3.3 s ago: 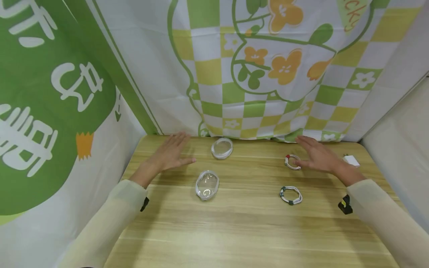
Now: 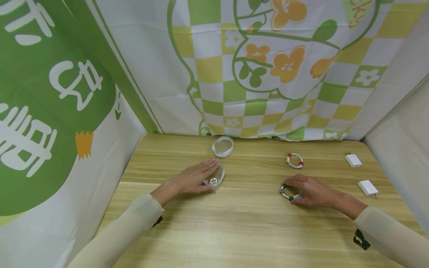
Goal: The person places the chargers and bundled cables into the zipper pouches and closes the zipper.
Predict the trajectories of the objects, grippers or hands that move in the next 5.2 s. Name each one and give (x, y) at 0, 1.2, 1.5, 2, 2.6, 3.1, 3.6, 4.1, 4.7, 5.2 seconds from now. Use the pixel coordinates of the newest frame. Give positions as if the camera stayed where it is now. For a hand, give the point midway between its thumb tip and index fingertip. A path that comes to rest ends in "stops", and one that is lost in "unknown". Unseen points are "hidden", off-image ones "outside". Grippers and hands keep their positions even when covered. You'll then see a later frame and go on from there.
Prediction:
clear round zipper pouch: (214, 176) (217, 171) stops
coiled white cable with green ties: (291, 191) (289, 189) (286, 187) (279, 182) (275, 179) (273, 177) (268, 173) (263, 170) (252, 165) (245, 162)
left hand: (211, 175) (218, 165) (219, 164) (220, 165) (219, 164) (217, 160) (216, 158) (210, 155) stops
right hand: (280, 190) (278, 189) (276, 186) (269, 181) (266, 178) (263, 176) (259, 174) (252, 170) (243, 166) (236, 162)

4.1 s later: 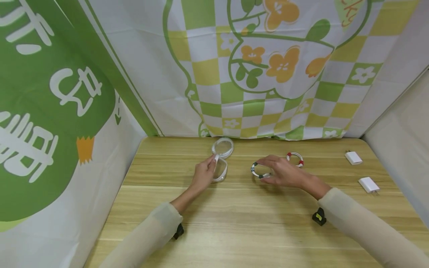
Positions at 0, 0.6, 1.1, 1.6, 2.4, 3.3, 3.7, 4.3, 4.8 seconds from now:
coiled white cable with green ties: (262, 170) (252, 165) (245, 162) (239, 160) (227, 159) (219, 162) (219, 165) (217, 169) (216, 170)
left hand: (210, 156) (209, 156) (208, 157) (206, 157) (205, 157) (204, 157) (203, 157) (200, 156) (199, 156)
right hand: (252, 170) (243, 166) (235, 163) (229, 161) (219, 159) (211, 161) (211, 164) (210, 167) (210, 168)

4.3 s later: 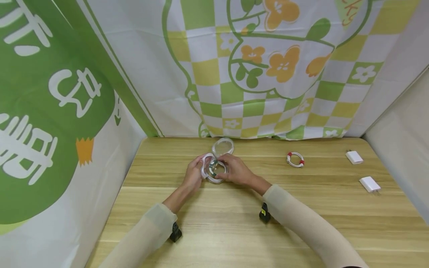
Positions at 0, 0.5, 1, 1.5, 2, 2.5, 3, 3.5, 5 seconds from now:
right hand: (210, 168) (210, 169) (211, 168) (217, 166) (225, 162) (232, 162) (241, 164) (251, 165) (284, 166)

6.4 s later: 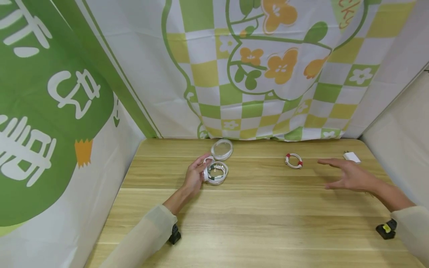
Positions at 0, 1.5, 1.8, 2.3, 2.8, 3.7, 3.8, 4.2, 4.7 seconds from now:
white charger: (367, 185) (367, 185) (367, 185) (367, 185) (367, 186) (365, 185) (365, 184) (360, 182) (357, 181)
right hand: (313, 174) (344, 177) (346, 179) (347, 183) (349, 184) (350, 184) (350, 185) (346, 183) (343, 181)

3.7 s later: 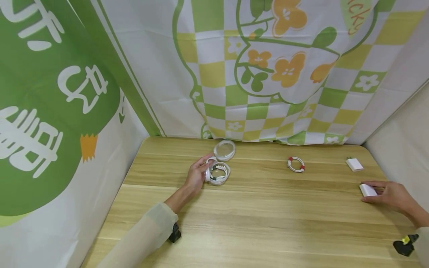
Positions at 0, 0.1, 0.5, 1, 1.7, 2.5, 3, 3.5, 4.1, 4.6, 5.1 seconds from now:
white charger: (368, 191) (368, 190) (364, 188) (360, 186) (345, 180) (335, 176) (329, 174) (322, 172) (314, 170) (307, 169) (301, 169)
right hand: (352, 190) (352, 190) (348, 189) (345, 187) (331, 181) (320, 176) (315, 174) (309, 172) (301, 170) (294, 170) (289, 169)

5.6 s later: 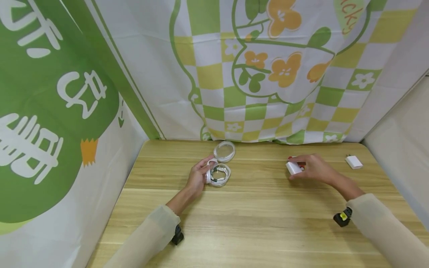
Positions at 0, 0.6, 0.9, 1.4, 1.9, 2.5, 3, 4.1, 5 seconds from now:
white charger: (294, 168) (286, 168) (281, 167) (273, 167) (268, 167) (260, 167) (253, 167) (234, 168) (225, 168)
right hand: (281, 169) (273, 169) (269, 168) (262, 168) (256, 168) (249, 168) (242, 168) (224, 170) (214, 169)

